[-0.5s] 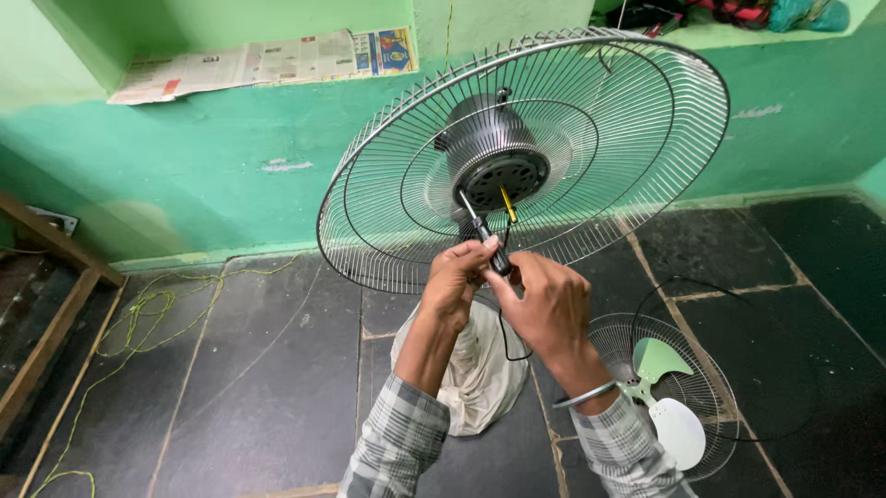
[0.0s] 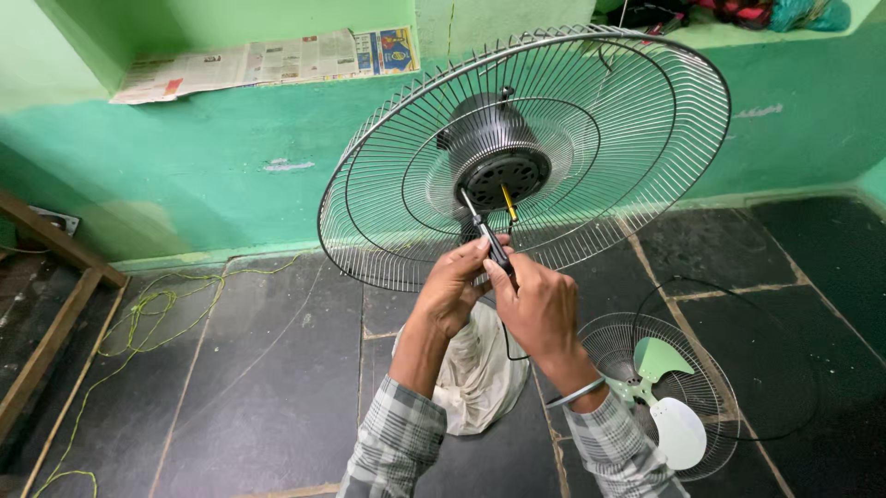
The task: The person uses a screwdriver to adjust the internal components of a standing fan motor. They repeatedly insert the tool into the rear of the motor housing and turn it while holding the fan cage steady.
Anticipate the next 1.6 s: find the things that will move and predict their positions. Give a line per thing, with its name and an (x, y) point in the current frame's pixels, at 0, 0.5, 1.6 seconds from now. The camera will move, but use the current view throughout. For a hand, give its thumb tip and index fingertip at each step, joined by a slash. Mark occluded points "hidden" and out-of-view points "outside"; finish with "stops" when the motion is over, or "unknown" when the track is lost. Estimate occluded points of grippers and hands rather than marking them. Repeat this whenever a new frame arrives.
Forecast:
black-handled screwdriver: (489, 239) (474, 238) (455, 235)
left hand: (481, 242)/(501, 240) (479, 236)/(485, 245) (446, 216)/(463, 230)
right hand: (487, 262)/(506, 272) (508, 251)/(517, 270) (492, 198)/(499, 230)

